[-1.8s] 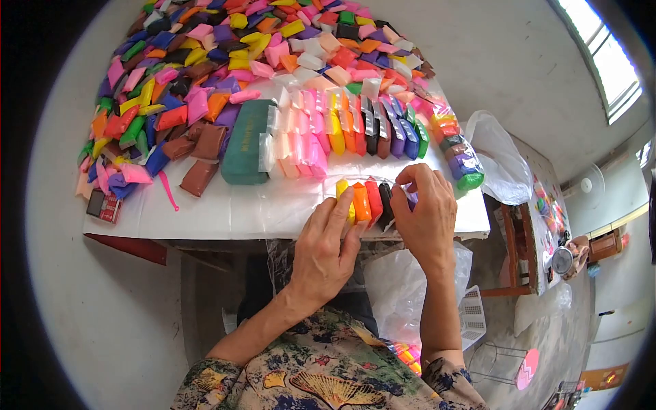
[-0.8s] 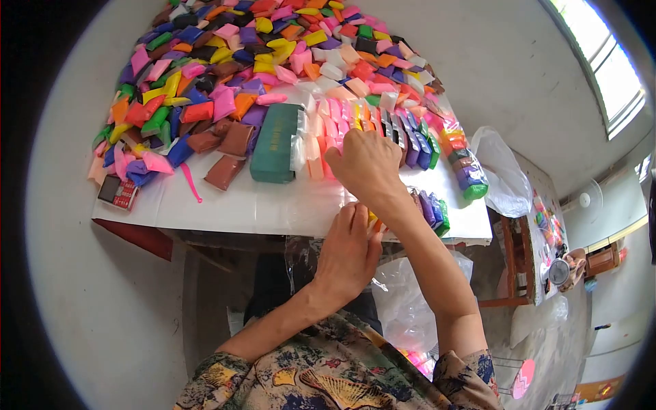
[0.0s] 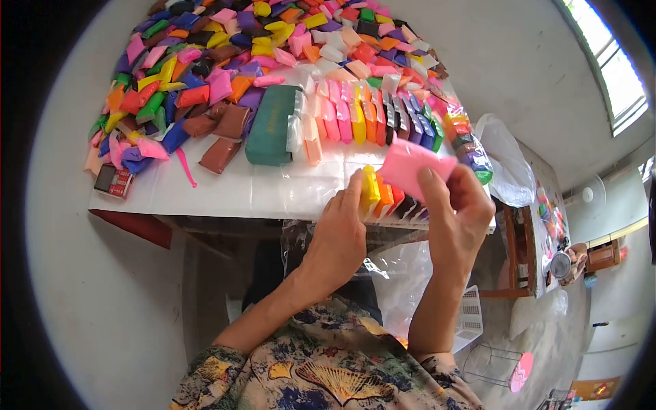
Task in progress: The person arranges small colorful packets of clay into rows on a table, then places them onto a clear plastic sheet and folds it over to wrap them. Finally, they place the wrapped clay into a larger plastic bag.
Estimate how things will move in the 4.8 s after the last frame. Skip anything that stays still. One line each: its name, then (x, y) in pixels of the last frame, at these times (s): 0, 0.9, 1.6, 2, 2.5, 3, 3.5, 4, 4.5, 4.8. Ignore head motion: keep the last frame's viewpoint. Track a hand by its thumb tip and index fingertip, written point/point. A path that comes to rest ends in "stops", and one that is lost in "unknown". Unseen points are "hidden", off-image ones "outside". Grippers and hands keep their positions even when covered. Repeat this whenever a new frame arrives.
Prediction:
pair of pink clay packets: (414, 168) (370, 207) (357, 195) (353, 182) (353, 177) stops
white and peach clay packets: (304, 138) (304, 138) (304, 138) (304, 138) (304, 138) (301, 129) (329, 123) (368, 217) (350, 212) (339, 210)
clear plastic wrapping sheet: (379, 241) (379, 241) (379, 241) (379, 241) (379, 241) (379, 241) (379, 241) (379, 241) (379, 241) (317, 233)
left hand: (353, 220)/(355, 171) (334, 225)/(341, 180) (327, 223)/(338, 183) (329, 223)/(334, 183) (333, 223)/(336, 179) (349, 228)/(353, 201) (343, 225)/(342, 187) (337, 221)/(340, 172) (310, 236)/(314, 188) (295, 216)/(282, 203)
right hand: (424, 169)/(425, 169) (374, 220)/(395, 205) (353, 217)/(375, 209) (348, 211)/(361, 208) (362, 212)/(371, 207) (290, 140)/(315, 142) (337, 130)/(365, 126) (366, 228)/(382, 209) (350, 224)/(371, 206) (338, 221)/(361, 205)

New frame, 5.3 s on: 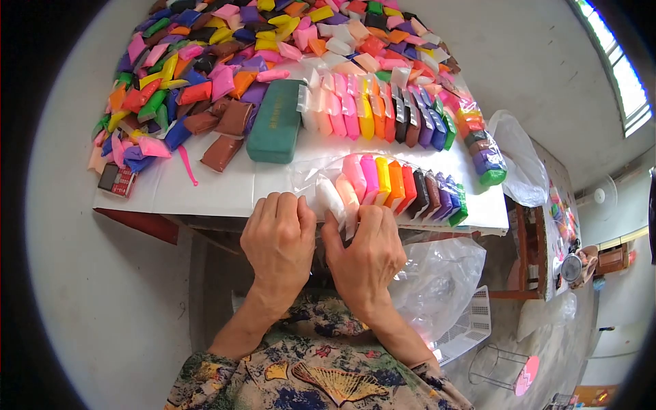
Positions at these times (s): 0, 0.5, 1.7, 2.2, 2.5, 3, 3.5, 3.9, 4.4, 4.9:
pair of pink clay packets: (362, 177) (362, 177) (362, 177) (362, 177) (362, 177) (362, 177) (362, 177) (362, 177) (368, 161) hidden
white and peach clay packets: (337, 200) (338, 200) (331, 191) (328, 175) (329, 176) (329, 177) (329, 177) (329, 177) hidden hidden
row of multicolored clay packets: (418, 190) (418, 190) (418, 190) (418, 190) (418, 190) (418, 190) (418, 190) (418, 190) (424, 179) (418, 173)
clear plastic wrapping sheet: (320, 225) (319, 223) (323, 224) (323, 221) (322, 220) (322, 220) (349, 227) (369, 224) (390, 231) (400, 228)
left hand: (301, 200)/(292, 212) (300, 191)/(294, 189) (301, 188)/(299, 179) (307, 185)/(304, 178) (303, 185)/(300, 180) (295, 192)/(298, 178) (301, 193)/(302, 172) (306, 187)/(307, 165) (391, 173)/(396, 135) (420, 181)/(423, 143)
right hand: (332, 215)/(358, 217) (334, 216)/(358, 217) (332, 218)/(347, 217) (327, 195)/(343, 180) (328, 200)/(344, 191) (330, 223)/(339, 222) (358, 218)/(369, 216) (373, 221)/(384, 219) (382, 206)/(388, 203) (404, 204)/(406, 201)

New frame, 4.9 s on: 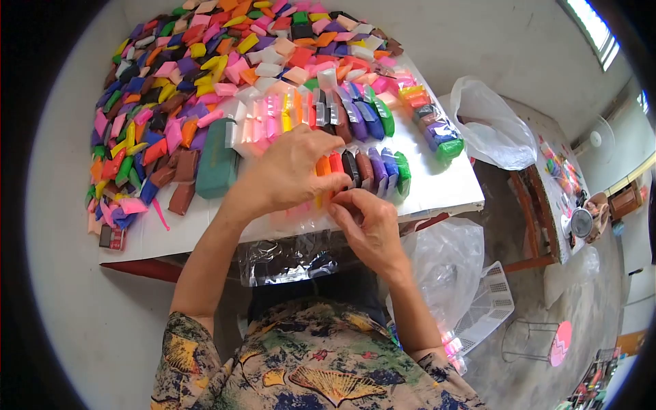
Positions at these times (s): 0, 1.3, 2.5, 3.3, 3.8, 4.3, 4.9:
clear plastic wrapping sheet: (305, 234) (316, 228) (319, 220) (325, 220) (319, 227) stops
left hand: (339, 180)/(338, 141) (322, 203)/(322, 150) (332, 191)/(346, 151) (335, 185)/(346, 153) (336, 187)/(347, 155) (336, 191)/(348, 155) (323, 198)/(340, 134)
right hand: (334, 206)/(338, 202) (359, 199)/(355, 145) (357, 184)/(358, 155) (360, 184)/(360, 154) (370, 193)/(383, 154) (361, 245)/(353, 232) (348, 243)/(357, 217)

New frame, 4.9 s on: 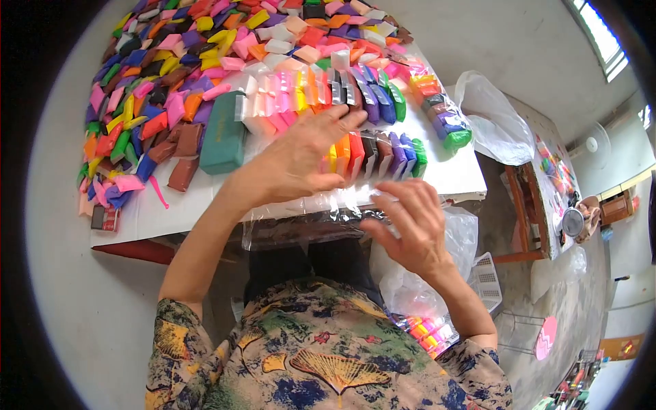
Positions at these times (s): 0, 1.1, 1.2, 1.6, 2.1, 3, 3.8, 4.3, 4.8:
clear plastic wrapping sheet: (333, 205) (333, 205) (333, 205) (320, 191) (327, 191) (332, 187) (334, 188) (315, 194) (317, 195)
left hand: (338, 178)/(362, 115) (260, 193)/(243, 144) (258, 188)/(244, 150) (255, 180)/(245, 159) (253, 184)/(250, 159) (250, 187)/(247, 156) (252, 187)/(253, 157) (260, 185)/(254, 157) (263, 178)/(259, 161)
right hand: (364, 223)/(376, 198) (304, 197)/(312, 163) (290, 199)/(296, 173) (275, 203)/(284, 179) (265, 190)/(289, 178) (276, 180)/(285, 191) (272, 178)/(281, 192) (323, 239)/(320, 212) (347, 221)/(348, 207)

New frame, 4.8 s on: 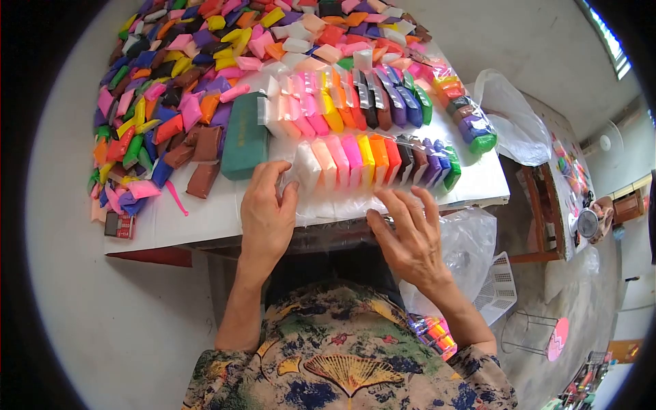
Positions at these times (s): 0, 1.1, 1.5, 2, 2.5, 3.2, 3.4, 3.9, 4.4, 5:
row of multicolored clay packets: (405, 160) (394, 157) (391, 158) (400, 165) stops
clear plastic wrapping sheet: (348, 203) (356, 192) (365, 184) (364, 175) (363, 170) (361, 172) (360, 169) (394, 165) stops
left hand: (290, 185)/(285, 167) (347, 188)/(349, 150) (351, 224)/(340, 174) (329, 159)/(323, 160) (322, 153)/(310, 159) (313, 161)/(305, 162) (260, 133)/(255, 127) (371, 150)/(374, 139) (384, 155)/(378, 149) (379, 150)/(370, 149)
right hand: (379, 229)/(380, 215) (395, 184)/(394, 175) (392, 172)/(392, 163) (394, 161)/(395, 154) (387, 158)/(399, 152) (367, 157)/(401, 146) (369, 158)/(397, 142) (410, 158)/(411, 145) (442, 163)/(441, 156) (438, 156)/(442, 158)

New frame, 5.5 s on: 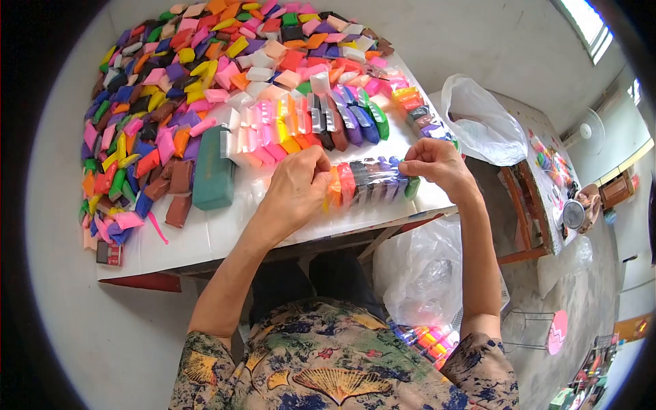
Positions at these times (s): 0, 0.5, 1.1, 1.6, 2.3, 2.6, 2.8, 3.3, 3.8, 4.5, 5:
pair of pink clay packets: hidden hidden hidden hidden (305, 197) (296, 198) (291, 194) (290, 192) (286, 199) (293, 206) (289, 207)
white and peach clay packets: hidden hidden hidden hidden (289, 204) (274, 205) (273, 205) (274, 207) (267, 202) stops
clear plastic wrapping sheet: (346, 182) (347, 184) (347, 184) (346, 186) (336, 192) (316, 196) (294, 204) (293, 201) (278, 202) stops
left hand: (329, 174)/(322, 171) (327, 176)/(319, 166) (320, 173)/(320, 158) (312, 173)/(317, 150) (271, 167)/(274, 150) (247, 200)/(241, 188) (258, 204)/(260, 203) (235, 207)/(247, 213) (250, 237)/(253, 231) (284, 247)/(259, 222) (287, 250)/(264, 226)
right hand: (400, 166)/(408, 164) (442, 169)/(451, 160) (409, 180)/(417, 168) (388, 179)/(394, 172) (355, 195)/(357, 182) (327, 194)/(328, 182) (307, 200)/(301, 188) (310, 204)/(303, 190) (287, 218)/(280, 194) (286, 221)/(277, 186) (286, 220)/(275, 183)

